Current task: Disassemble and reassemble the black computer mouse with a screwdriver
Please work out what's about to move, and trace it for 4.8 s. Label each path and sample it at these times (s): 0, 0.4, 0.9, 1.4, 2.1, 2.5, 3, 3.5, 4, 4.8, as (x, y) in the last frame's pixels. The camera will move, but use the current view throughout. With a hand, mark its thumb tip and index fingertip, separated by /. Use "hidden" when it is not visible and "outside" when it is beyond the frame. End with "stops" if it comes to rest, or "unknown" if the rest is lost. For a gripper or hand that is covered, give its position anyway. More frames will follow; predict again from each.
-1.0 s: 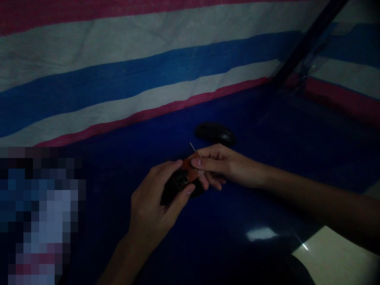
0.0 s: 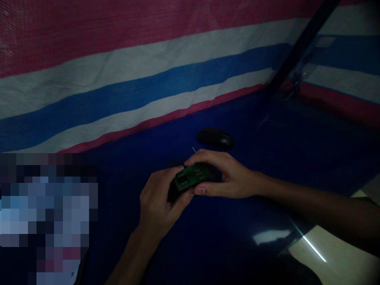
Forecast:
green and orange circuit board: (191, 177) (188, 171) (187, 173) (187, 174) (190, 172) (189, 177) (187, 173) (193, 182) (186, 176) (183, 175)
left hand: (191, 184)/(183, 171) (192, 182)/(184, 165) (180, 179)/(178, 165) (188, 183)/(174, 156) (190, 184)/(183, 164) (191, 183)/(186, 168) (181, 172)/(181, 165) (191, 186)/(188, 161) (188, 177)/(183, 179) (169, 165)/(175, 182)
right hand: (196, 194)/(186, 168) (193, 175)/(196, 181) (198, 189)/(189, 178) (195, 164)/(196, 177) (192, 175)/(195, 182) (193, 176)/(187, 171) (197, 180)/(195, 177) (196, 177)/(203, 181) (193, 184)/(196, 188) (193, 190)/(189, 175)

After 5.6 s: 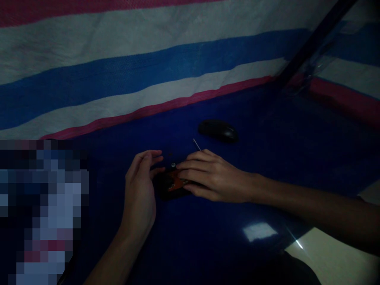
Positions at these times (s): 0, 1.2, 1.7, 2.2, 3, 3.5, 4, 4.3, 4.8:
black mouse top cover: (218, 131) (211, 129) (185, 183) (183, 185) (190, 176) (189, 176) (189, 176) (191, 176) (185, 170)
black mouse base: (180, 188) (180, 188) (180, 188) (180, 188) (189, 190) (188, 189) (188, 189) (189, 189) (185, 184)
left hand: (150, 152)/(158, 155) (144, 151)/(151, 153) (134, 152)/(132, 146) (142, 151)/(140, 145) (170, 155)/(177, 160) (170, 156)/(177, 160) (168, 156)/(176, 160) (171, 156)/(180, 159) (162, 154)/(171, 157)
right hand: (186, 187)/(178, 178) (209, 137)/(205, 120) (187, 204)/(172, 174) (187, 205)/(172, 177) (191, 202)/(181, 159) (191, 200)/(182, 163) (191, 200)/(182, 165) (191, 199)/(183, 164) (200, 155)/(187, 145)

